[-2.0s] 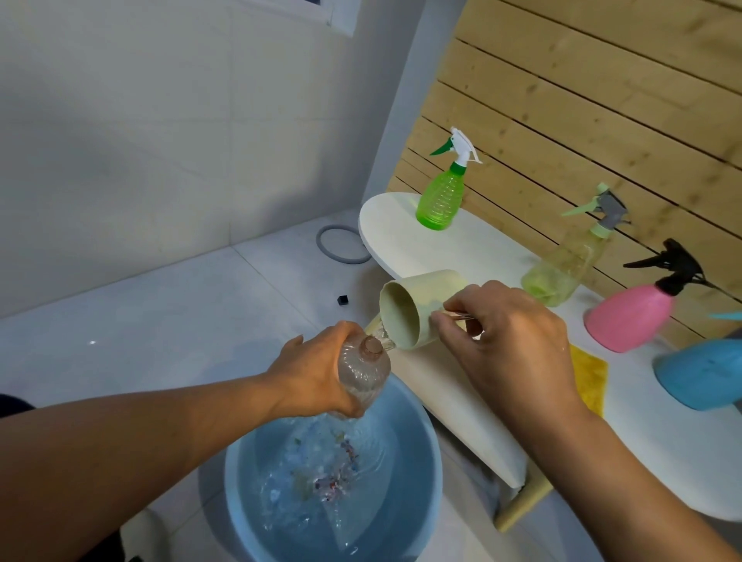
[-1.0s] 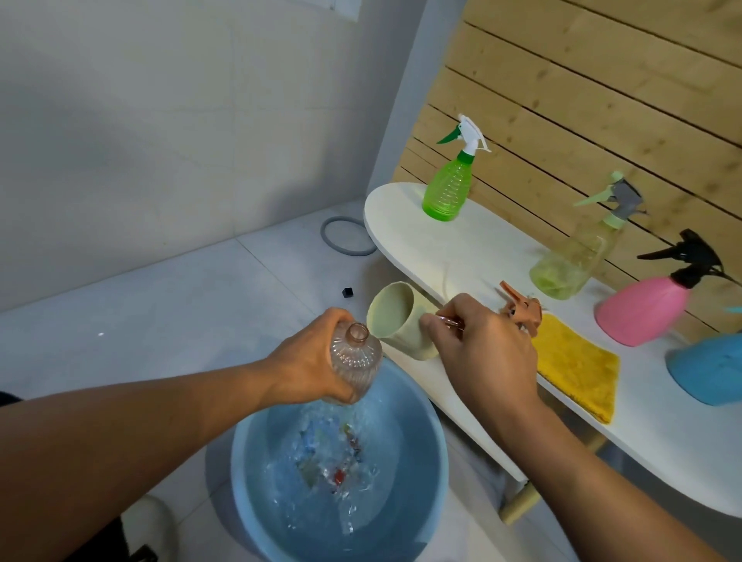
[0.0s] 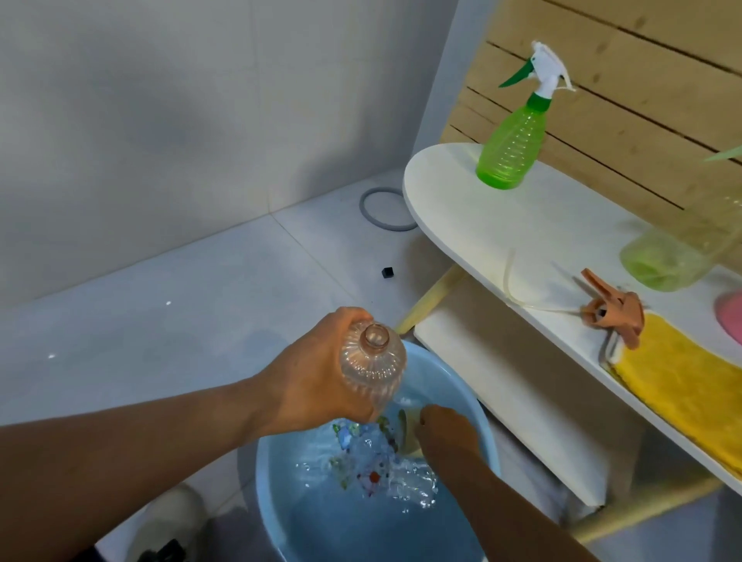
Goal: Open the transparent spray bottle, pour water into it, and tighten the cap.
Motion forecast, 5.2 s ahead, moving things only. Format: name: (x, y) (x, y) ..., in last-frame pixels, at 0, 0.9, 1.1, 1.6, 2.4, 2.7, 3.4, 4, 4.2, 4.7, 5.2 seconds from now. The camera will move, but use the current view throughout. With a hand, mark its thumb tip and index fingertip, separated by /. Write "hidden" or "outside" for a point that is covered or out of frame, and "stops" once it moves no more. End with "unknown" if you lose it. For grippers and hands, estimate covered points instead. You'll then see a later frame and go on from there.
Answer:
clear ribbed spray bottle: (372, 363) (347, 362) (353, 362) (387, 368) (398, 373) (394, 367) (382, 359) (386, 362) (389, 352) (402, 335) (396, 326)
cream mug with ring handle: (409, 430) (411, 409) (441, 373) (465, 357) (488, 354) (507, 351) (501, 380) (496, 326) (569, 207) (460, 152) (443, 174)
left hand: (378, 415)/(377, 323) (348, 419)/(349, 328) (355, 418)/(354, 328) (391, 425)/(389, 333) (402, 428)/(399, 334) (406, 427)/(399, 327) (393, 415)/(386, 317) (395, 422)/(389, 318) (402, 415)/(392, 311) (416, 395)/(407, 293) (412, 387)/(401, 284)
right hand: (427, 421)/(425, 423) (435, 392)/(455, 408) (480, 356)/(497, 369) (506, 306)/(525, 313) (522, 308)/(539, 319) (544, 300)/(563, 322) (515, 361)/(530, 370) (508, 334)/(534, 348) (598, 206)/(615, 229) (511, 164)/(515, 178) (489, 189)/(489, 200)

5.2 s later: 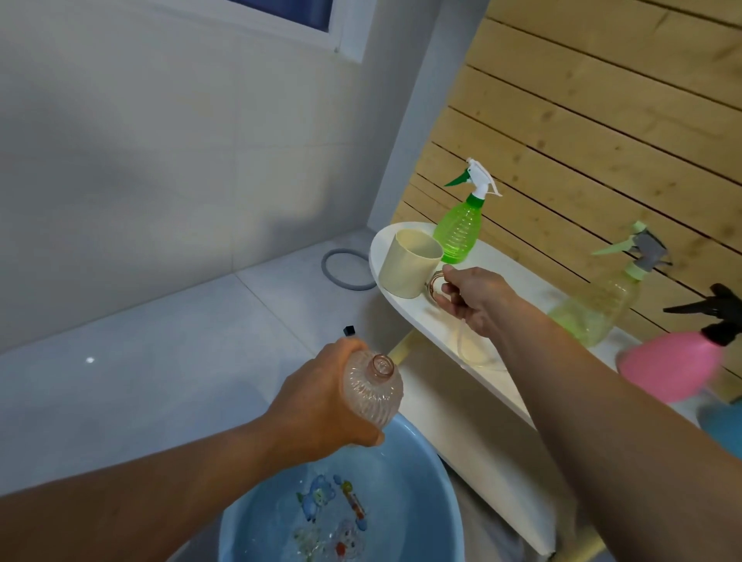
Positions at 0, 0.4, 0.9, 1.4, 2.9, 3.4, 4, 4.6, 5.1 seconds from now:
clear ribbed spray bottle: (372, 390) (372, 391) (391, 397) (397, 400) (393, 393) (398, 405) (449, 364) (526, 338) (519, 343)
orange spray head with tube: (552, 378) (552, 378) (552, 378) (541, 368) (451, 336) (433, 368) (534, 306) (612, 259) (619, 261)
left hand: (388, 447)/(375, 352) (389, 446)/(375, 353) (406, 456)/(391, 358) (411, 457)/(400, 362) (415, 443)/(395, 353) (414, 452)/(430, 362) (465, 404)/(486, 313) (534, 369)/(553, 299) (540, 375)/(534, 313)
right hand: (442, 269)/(442, 277) (440, 262)/(450, 277) (557, 343)/(577, 361) (528, 350)/(531, 366) (427, 325)/(429, 324) (415, 373)/(419, 356) (465, 338)/(469, 287) (550, 310)/(542, 270) (538, 299)/(567, 270)

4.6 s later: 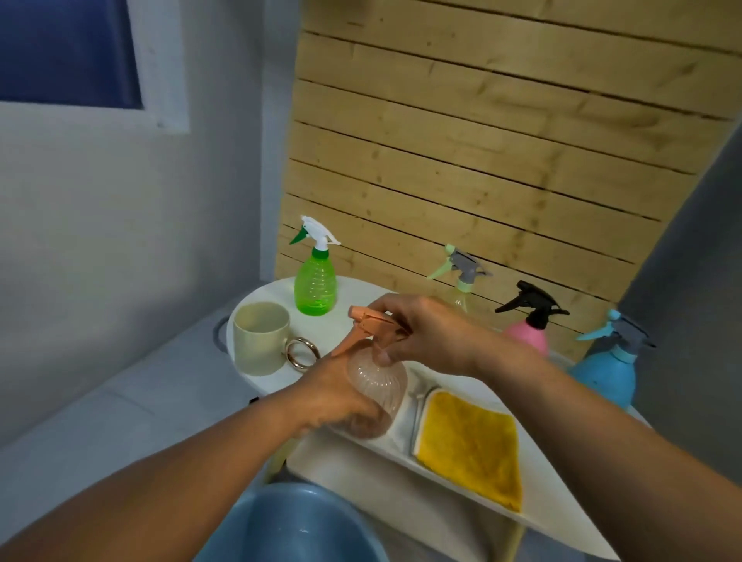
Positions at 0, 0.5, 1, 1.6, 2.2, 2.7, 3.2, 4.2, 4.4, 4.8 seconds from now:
clear ribbed spray bottle: (374, 388) (377, 391) (378, 379) (372, 375) (374, 374) (378, 376) (384, 377) (375, 305) stops
orange spray head with tube: (373, 326) (387, 322) (383, 322) (384, 321) (387, 321) (388, 321) (385, 317) (376, 255) stops
left hand: (387, 418)/(390, 341) (400, 417)/(384, 354) (407, 406)/(364, 343) (402, 387)/(355, 344) (403, 392)/(353, 345) (421, 402)/(383, 351) (398, 402)/(388, 366) (379, 323)/(377, 304) (379, 325)/(380, 305) (377, 329)/(380, 307)
right hand: (381, 358)/(366, 321) (372, 349)/(393, 311) (373, 345)/(394, 300) (369, 340)/(412, 307) (379, 333)/(417, 311) (383, 338)/(431, 298) (388, 324)/(391, 330) (378, 255)/(385, 251) (380, 257)/(387, 255) (378, 255)/(392, 250)

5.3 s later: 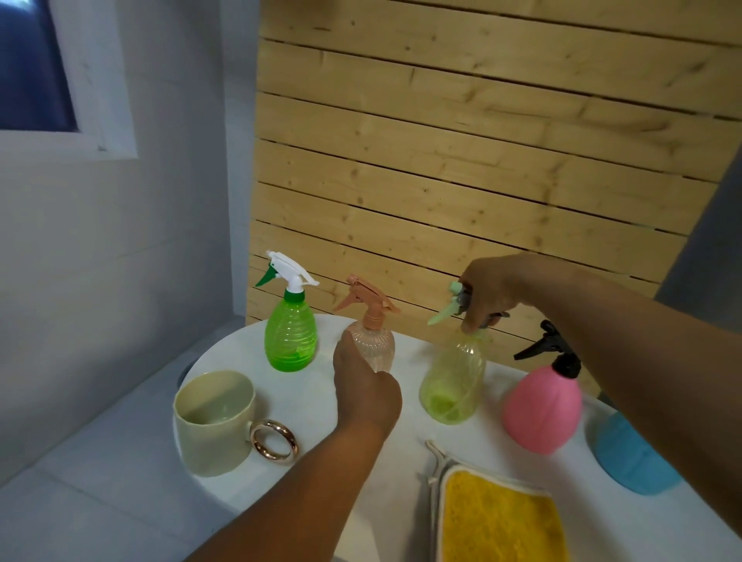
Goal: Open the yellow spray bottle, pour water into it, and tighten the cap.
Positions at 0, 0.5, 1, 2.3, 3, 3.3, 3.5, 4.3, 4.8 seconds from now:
cream mug with ring handle: (216, 421) (216, 421) (216, 421) (216, 421) (216, 421) (216, 421) (216, 421) (211, 424) outside
translucent yellow spray bottle: (453, 378) (444, 372) outside outside outside outside outside outside outside
grey and green spray head with tube: (467, 302) (460, 258) (389, 365) (446, 453) (450, 490) (424, 487) (419, 493) hidden hidden
left hand: (382, 380)/(358, 330) (402, 388)/(378, 311) outside/(331, 430) outside/(199, 561) outside outside outside outside outside
right hand: (466, 332)/(471, 316) (453, 296)/(454, 279) (356, 416)/(369, 400) (376, 550)/(380, 512) (432, 500)/(433, 507) (407, 508)/(433, 510) (411, 485)/(459, 478) (267, 418)/(266, 452) outside

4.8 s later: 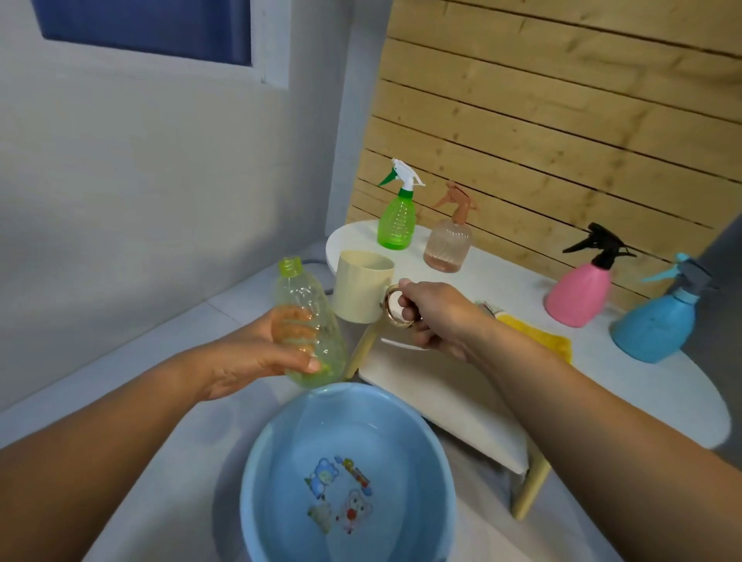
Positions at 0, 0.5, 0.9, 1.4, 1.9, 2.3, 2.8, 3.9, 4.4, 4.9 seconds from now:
cream mug with ring handle: (363, 286) (333, 347) (339, 396) (369, 423) (361, 430) (358, 431) (366, 428) (351, 439) (388, 372) (388, 344)
translucent yellow spray bottle: (308, 324) (290, 369) (291, 395) (344, 369) (401, 356) (386, 310) (361, 341) (331, 371) (320, 356) (311, 397)
left hand: (316, 373)/(318, 320) (304, 420)/(294, 361) (301, 442)/(295, 384) (348, 415)/(355, 358) (402, 399)/(412, 346) (393, 347)/(393, 311) (366, 378)/(366, 331) (334, 408)/(339, 358) (321, 393)/(331, 333) (308, 438)/(320, 376)
right hand: (402, 280)/(403, 300) (368, 339)/(376, 362) (367, 400)/(368, 415) (391, 402)/(387, 410) (379, 421)/(383, 428) (374, 425)/(383, 440) (380, 424)/(386, 437) (369, 427)/(381, 445) (410, 352)/(433, 361) (415, 323)/(439, 343)

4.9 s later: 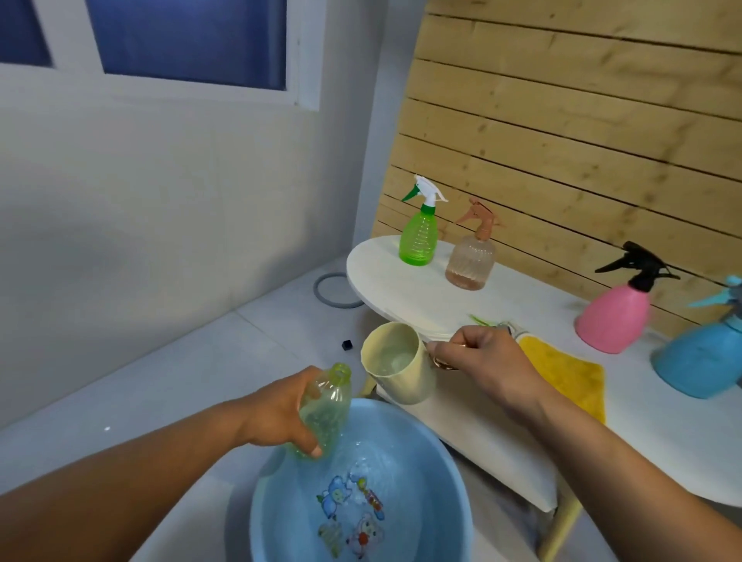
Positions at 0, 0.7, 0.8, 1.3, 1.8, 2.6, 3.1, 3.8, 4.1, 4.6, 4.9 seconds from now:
cream mug with ring handle: (398, 362) (397, 350) (397, 349) (402, 343) (405, 335) (411, 324) (401, 322) (387, 421) (382, 454) (376, 479) (371, 473)
translucent yellow spray bottle: (322, 411) (346, 412) (347, 412) (347, 411) (349, 413) (364, 406) (369, 406) (338, 411) (351, 395) (346, 392) (339, 391)
left hand: (317, 453)/(332, 390) (346, 454)/(353, 386) (346, 453)/(354, 385) (347, 450)/(354, 383) (347, 451)/(356, 385) (367, 446)/(370, 384) (373, 441)/(376, 381) (343, 448)/(348, 390) (355, 431)/(356, 375) (354, 426)/(350, 370) (343, 421)/(343, 369)
right hand: (428, 342)/(453, 363) (424, 332)/(448, 349) (424, 332)/(448, 349) (427, 328)/(452, 344) (429, 323)/(451, 337) (427, 332)/(451, 341) (424, 335)/(445, 351) (396, 400)/(415, 423) (397, 444)/(403, 463) (384, 488)/(381, 495) (388, 460)/(401, 476)

